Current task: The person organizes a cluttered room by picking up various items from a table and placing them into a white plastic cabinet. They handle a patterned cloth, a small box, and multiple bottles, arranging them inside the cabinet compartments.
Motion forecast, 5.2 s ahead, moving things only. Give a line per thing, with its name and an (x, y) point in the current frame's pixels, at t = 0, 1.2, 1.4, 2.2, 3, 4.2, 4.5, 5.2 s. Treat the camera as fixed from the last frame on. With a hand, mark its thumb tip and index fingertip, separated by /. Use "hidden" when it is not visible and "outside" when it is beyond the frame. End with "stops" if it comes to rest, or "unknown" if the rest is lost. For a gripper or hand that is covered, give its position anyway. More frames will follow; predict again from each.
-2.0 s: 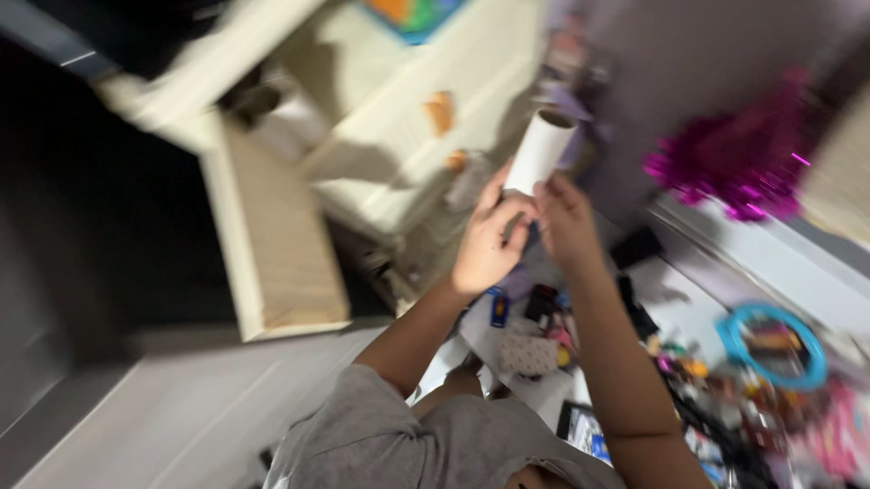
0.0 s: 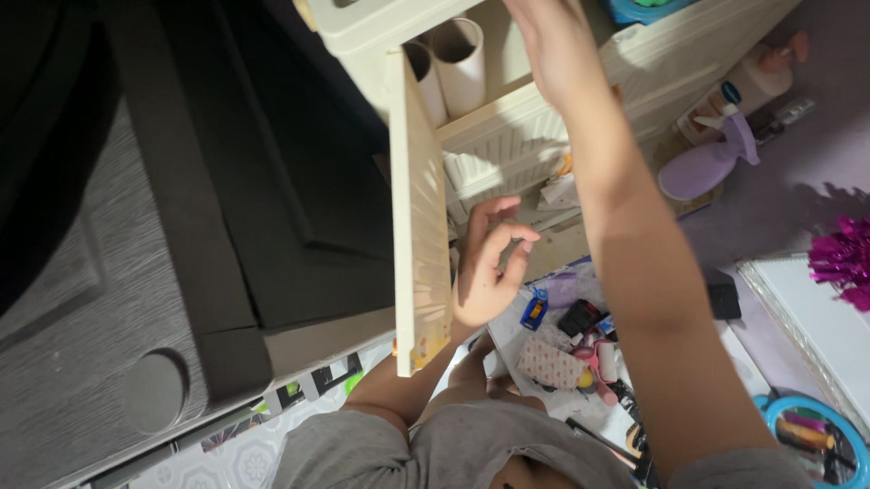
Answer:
stack of folded patterned cloths: hidden outside outside outside outside outside outside (676, 334)
left hand: (527, 245)/(533, 235) (732, 488)/(742, 488) outside outside outside outside outside (605, 197)/(605, 114)

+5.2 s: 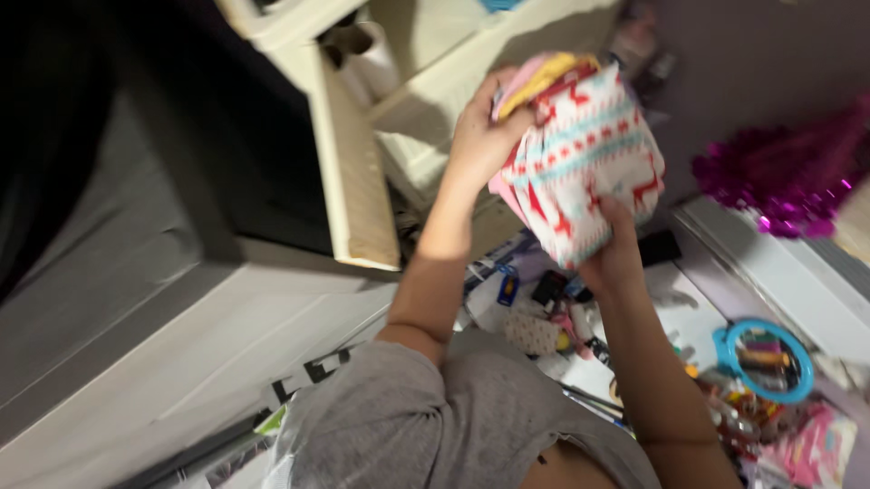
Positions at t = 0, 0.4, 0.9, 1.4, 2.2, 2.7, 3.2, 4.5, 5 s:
stack of folded patterned cloths: (582, 156) (429, 21) outside outside outside (370, 7) outside hidden hidden
left hand: (534, 113)/(524, 73) outside outside unknown
right hand: (606, 203)/(592, 171) (457, 28)/(433, 23) outside outside/(380, 1) (372, 15)/outside (367, 11)/(361, 2) (363, 12)/outside outside outside

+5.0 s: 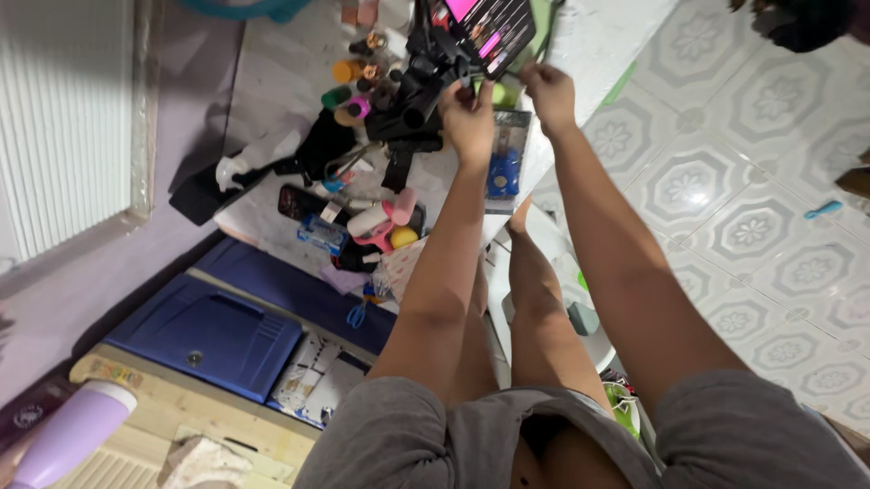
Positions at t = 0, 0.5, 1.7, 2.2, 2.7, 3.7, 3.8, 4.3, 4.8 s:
blue art set box: hidden hidden hidden (552, 17) (564, 161) outside outside hidden outside
phone on a black tripod: (487, 30) (473, 34) (486, 54) (488, 50) (490, 58) stops
left hand: (488, 85)/(473, 91) (466, 79)/(462, 78) (472, 93)/(471, 98) (474, 93)/(467, 92) (479, 202)/(481, 190) outside outside outside outside
right hand: (527, 69)/(523, 73) (492, 28)/(484, 22) (488, 44)/(478, 43) (536, 50)/(537, 40) (593, 176)/(591, 163) outside outside outside outside

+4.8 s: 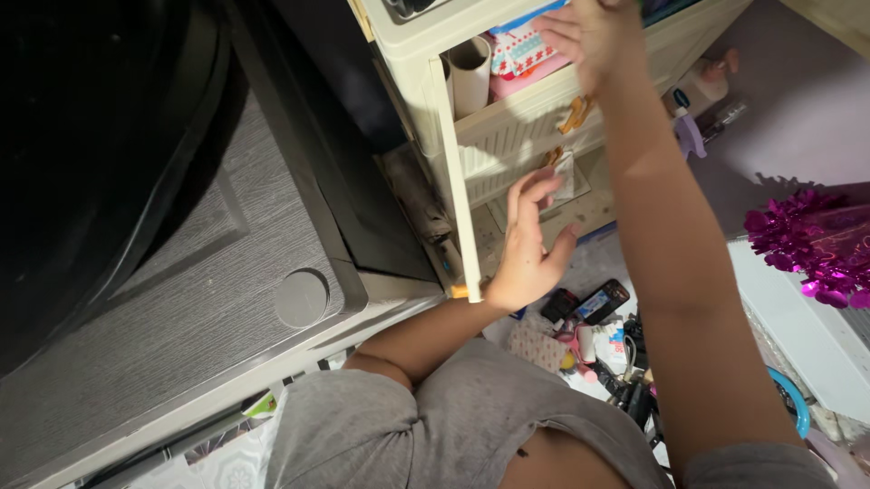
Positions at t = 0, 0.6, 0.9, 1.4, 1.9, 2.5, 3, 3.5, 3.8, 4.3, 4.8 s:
blue art set box: (527, 14) (544, 15) outside outside hidden hidden hidden hidden hidden hidden hidden
cream left cabinet door with orange handle: (455, 177) (455, 177) (455, 177) (497, 129) (511, 19) stops
cream right cabinet door with orange handle: (832, 24) (832, 24) (832, 24) outside (722, 246) stops
left hand: (572, 229)/(557, 180) (570, 239)/(575, 213) (505, 256)/(508, 248) (488, 221)/(486, 177) (536, 173)/(564, 116) (533, 158)/(553, 89) (587, 261)/(609, 249) (628, 381)/(640, 383) (624, 398)/(640, 403) (622, 394)/(637, 396) (622, 379)/(637, 377)
right hand: outside (513, 64)/(552, 28) (705, 86)/(757, 71) (855, 89)/(851, 52) (566, 94)/(608, 29) (554, 61)/(609, 10) (573, 274)/(577, 256) (618, 430)/(624, 426) (628, 456)/(632, 457) (623, 435)/(626, 436) (599, 374)/(608, 363)

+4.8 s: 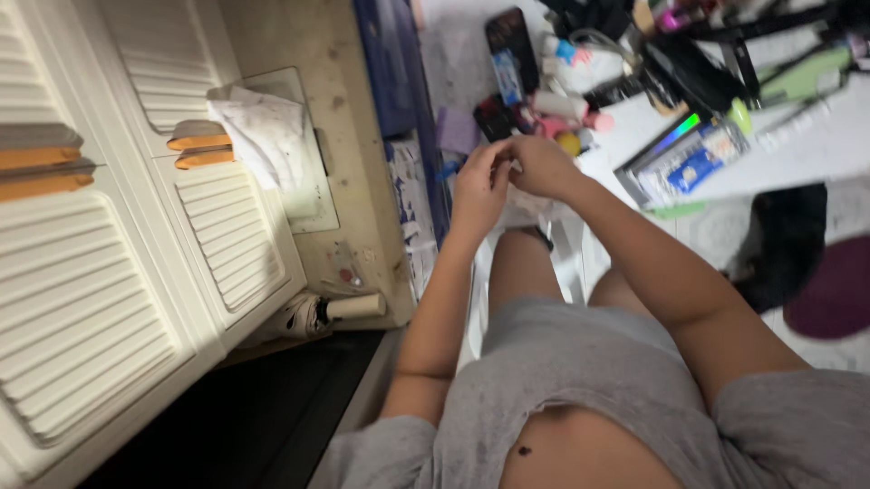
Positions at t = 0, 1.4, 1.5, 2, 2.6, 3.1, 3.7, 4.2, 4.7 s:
left hand: (507, 164)/(509, 144) (816, 140)/(822, 127) (824, 148)/(833, 135) outside (780, 171)/(776, 170) (783, 179)/(778, 176) (742, 182)/(736, 168) outside outside
right hand: (509, 174)/(499, 158) outside outside outside outside outside (865, 194)/(851, 178) outside outside

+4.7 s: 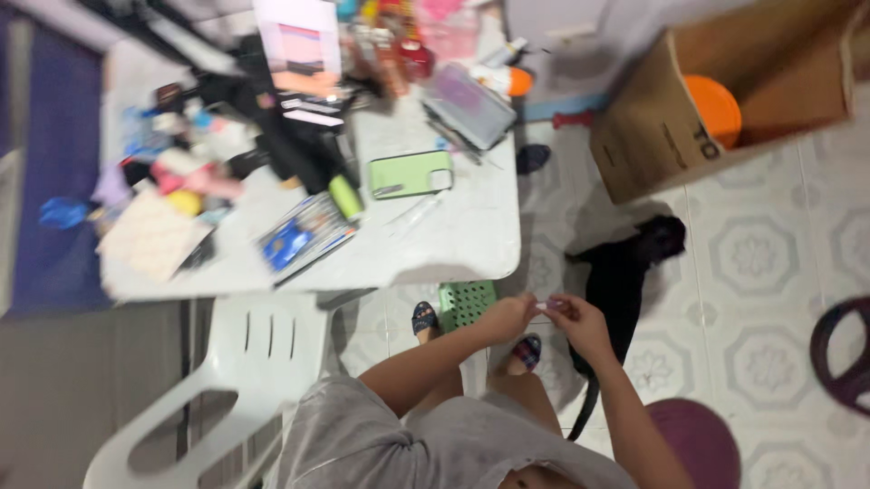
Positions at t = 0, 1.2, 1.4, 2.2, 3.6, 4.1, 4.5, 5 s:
small purple item: (544, 306) (243, 256) stops
white plastic chair: (188, 291) (188, 291) (188, 291) outside hidden hidden hidden hidden
left hand: (536, 302)/(531, 298) (298, 262)/(297, 254) (238, 363)/(228, 358) outside outside outside outside (26, 3)/outside
right hand: (549, 309)/(551, 296) (321, 272)/(309, 254) (267, 334)/(251, 322) outside outside unknown

